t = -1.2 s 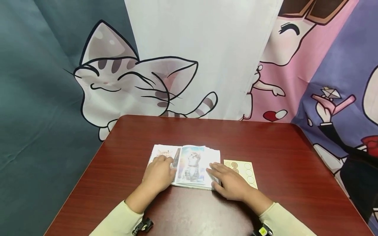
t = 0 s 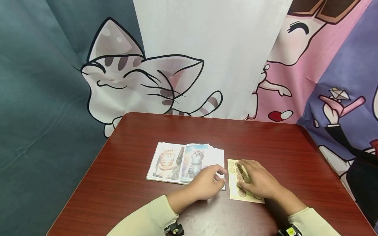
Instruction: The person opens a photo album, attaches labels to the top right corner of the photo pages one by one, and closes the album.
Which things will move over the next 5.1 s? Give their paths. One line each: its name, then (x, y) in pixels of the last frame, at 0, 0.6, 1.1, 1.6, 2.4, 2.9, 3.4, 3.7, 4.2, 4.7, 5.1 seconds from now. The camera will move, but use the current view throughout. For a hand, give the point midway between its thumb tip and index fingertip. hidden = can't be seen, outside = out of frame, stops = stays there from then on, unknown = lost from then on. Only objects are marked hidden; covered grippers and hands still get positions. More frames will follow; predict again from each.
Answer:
left hand: (226, 179) (234, 179) (234, 176) (234, 172) (234, 177) stops

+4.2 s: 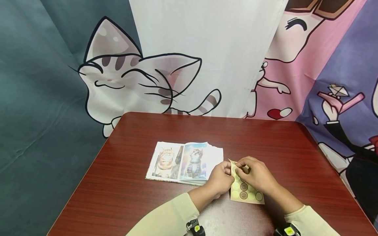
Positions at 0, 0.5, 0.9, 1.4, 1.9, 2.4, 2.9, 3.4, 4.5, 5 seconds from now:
round brown label sticker: hidden hidden (235, 166) (236, 166) (238, 167) (239, 167) (238, 167) (235, 164) (227, 161) (217, 158)
left hand: (235, 176) (235, 178) (235, 177) (235, 175) (234, 175) (232, 172) (234, 176) (232, 182) (204, 188) unknown
right hand: (237, 170) (238, 171) (239, 171) (240, 172) (243, 171) (244, 170) (244, 170) (239, 167) (231, 164) (218, 160)

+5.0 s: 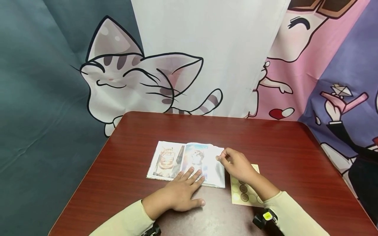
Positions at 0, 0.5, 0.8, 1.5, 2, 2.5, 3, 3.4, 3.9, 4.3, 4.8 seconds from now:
round brown label sticker: (218, 158) (209, 154) (206, 152) (198, 150) (195, 148) (191, 146) (189, 146) (187, 146) (184, 146) stops
right hand: (220, 160) (211, 155) (208, 154) (202, 151) (198, 148) (195, 147) (192, 146) (189, 146) (186, 145) stops

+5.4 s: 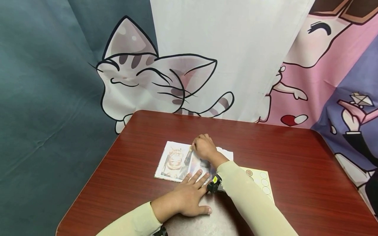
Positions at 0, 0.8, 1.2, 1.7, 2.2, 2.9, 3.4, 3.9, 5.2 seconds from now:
right hand: (193, 147) (191, 151) (193, 149) (204, 146) (218, 156) (233, 168) (243, 174) (251, 177) (256, 184)

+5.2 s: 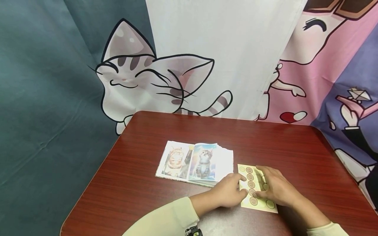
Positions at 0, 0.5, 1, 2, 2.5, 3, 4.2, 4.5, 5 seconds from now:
left hand: (247, 187) (244, 180) (243, 175) (244, 177) (246, 177) stops
right hand: (256, 181) (255, 182) (255, 180) (255, 171) (253, 171) (253, 172) (254, 176) stops

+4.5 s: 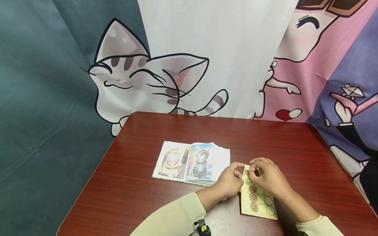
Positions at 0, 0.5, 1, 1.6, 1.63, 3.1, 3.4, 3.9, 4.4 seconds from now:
round brown label sticker: (248, 172) (249, 173) (250, 173) (250, 173) (250, 173) (244, 167) (242, 164) (236, 162) (230, 156)
left hand: (243, 176) (244, 177) (242, 175) (241, 177) (241, 177) (214, 181) (214, 186) (214, 192) (213, 194)
right hand: (252, 175) (253, 176) (255, 176) (256, 176) (256, 176) (249, 170) (246, 168) (240, 164) (232, 158)

